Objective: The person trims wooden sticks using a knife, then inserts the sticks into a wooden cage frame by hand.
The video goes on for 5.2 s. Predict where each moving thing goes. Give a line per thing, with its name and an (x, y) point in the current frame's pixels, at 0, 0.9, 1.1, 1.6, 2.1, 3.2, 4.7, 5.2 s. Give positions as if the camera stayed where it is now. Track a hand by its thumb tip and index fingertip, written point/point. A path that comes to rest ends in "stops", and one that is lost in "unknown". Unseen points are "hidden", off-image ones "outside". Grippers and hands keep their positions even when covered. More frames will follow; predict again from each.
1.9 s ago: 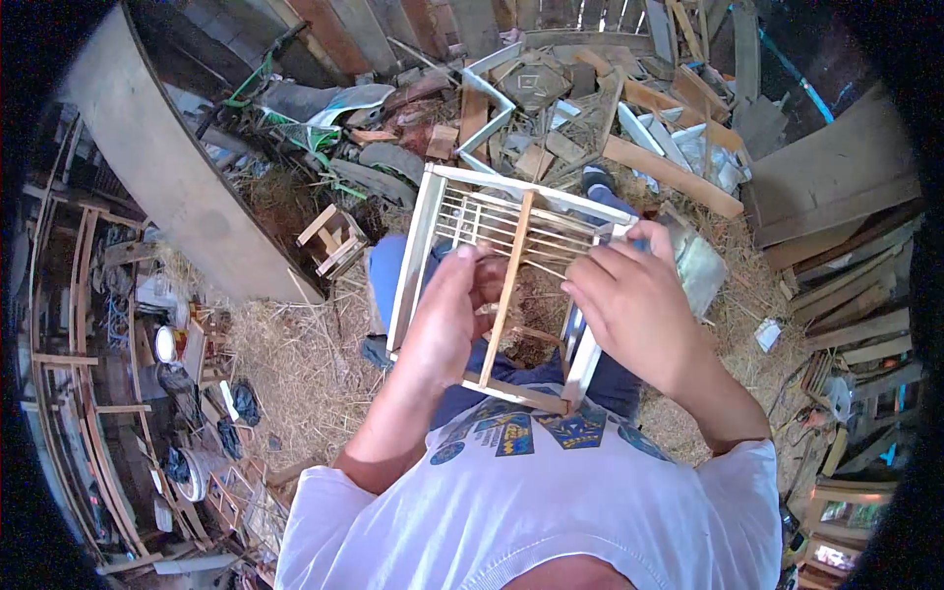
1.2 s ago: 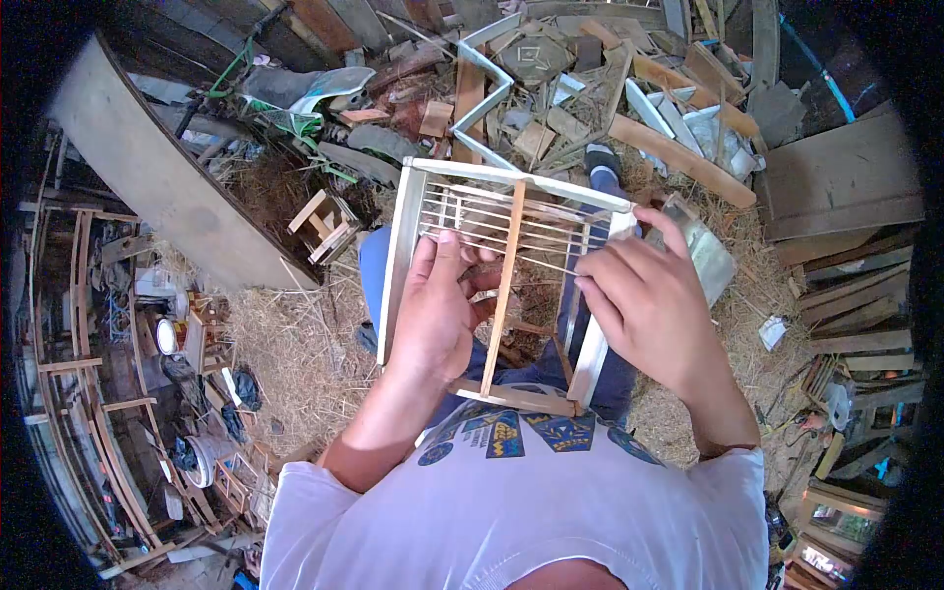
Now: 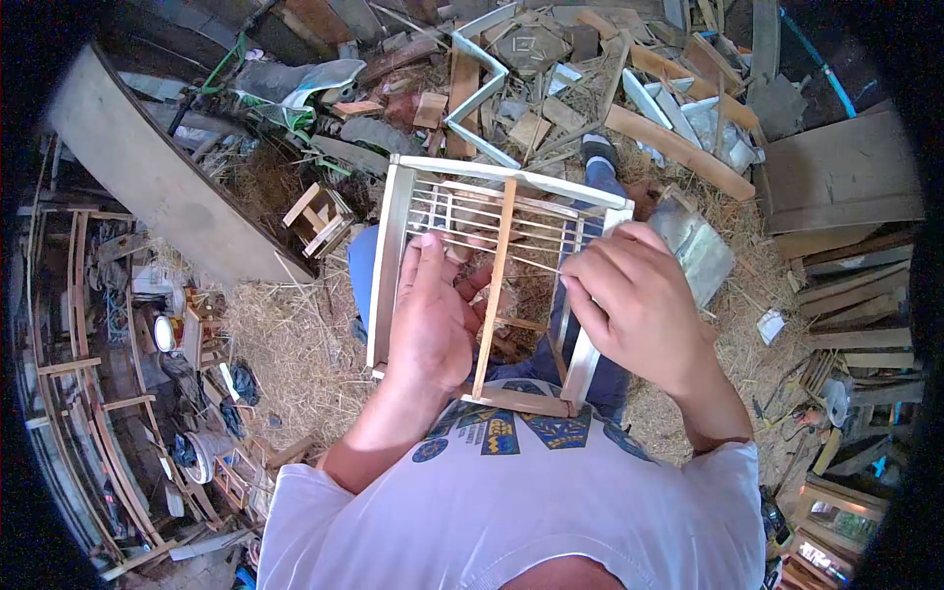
thin wooden stick: (513, 257) (510, 254) (510, 254) (510, 257) (506, 259) (513, 263) (530, 279) (536, 283)
left hand: (429, 237)/(453, 232) (419, 234)/(445, 231) (424, 234)/(450, 229) (429, 237)/(453, 238) (458, 246)/(472, 251) (477, 259)/(492, 257) (496, 280)/(499, 268) (517, 282)/(513, 270)
right hand: (575, 287)/(584, 280) (566, 275)/(571, 267) (576, 278)/(581, 267) (581, 285)/(576, 273) (575, 286)/(575, 269) (574, 283)/(573, 277) (606, 300)/(617, 293) (601, 303)/(617, 300)

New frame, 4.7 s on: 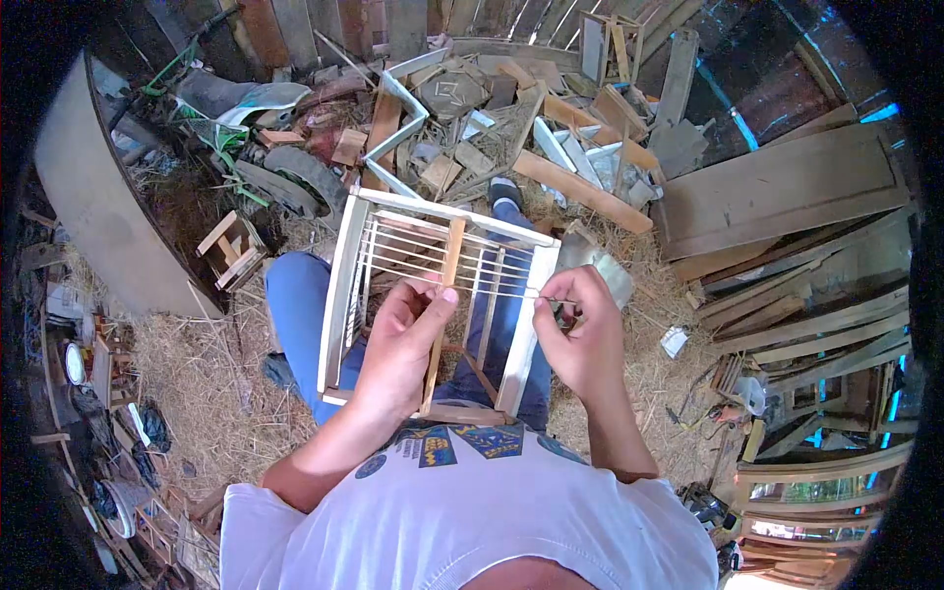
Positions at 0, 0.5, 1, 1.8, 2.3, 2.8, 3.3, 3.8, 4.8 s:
wooden cage frame: (440, 307) (441, 310) (439, 317) (441, 321) (449, 317) (458, 315) (452, 309) stops
thin wooden stick: (475, 291) (479, 295) (478, 303) (478, 307) (476, 298) (523, 302) (534, 299) stops
left hand: (448, 290)/(446, 282) (468, 290)/(459, 284) (465, 301)/(472, 305) (463, 306)/(470, 310) (467, 349)/(454, 319) (508, 316)/(518, 293) (515, 309)/(520, 297) stops
right hand: (540, 306)/(550, 299) (534, 311)/(547, 308) (527, 316)/(541, 313) (528, 323)/(537, 316) (538, 314)/(547, 308) (538, 311)/(550, 307) (541, 308)/(553, 301) (538, 309)/(549, 307) (550, 316)/(547, 311)

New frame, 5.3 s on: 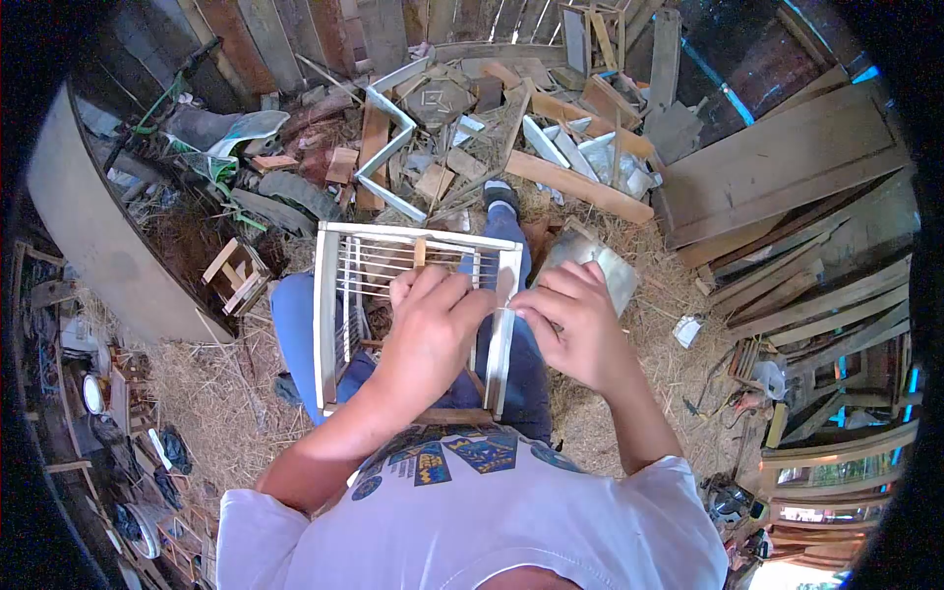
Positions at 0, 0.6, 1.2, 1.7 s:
wooden cage frame: (419, 320) (416, 323) (440, 313) (457, 318)
left hand: (477, 319)/(487, 307) (480, 313)/(486, 301) (488, 311)/(495, 302) (497, 316)/(506, 305)
right hand: (527, 315)/(523, 308) (528, 304)/(525, 299) (564, 312)/(568, 308) (561, 304)/(574, 304)

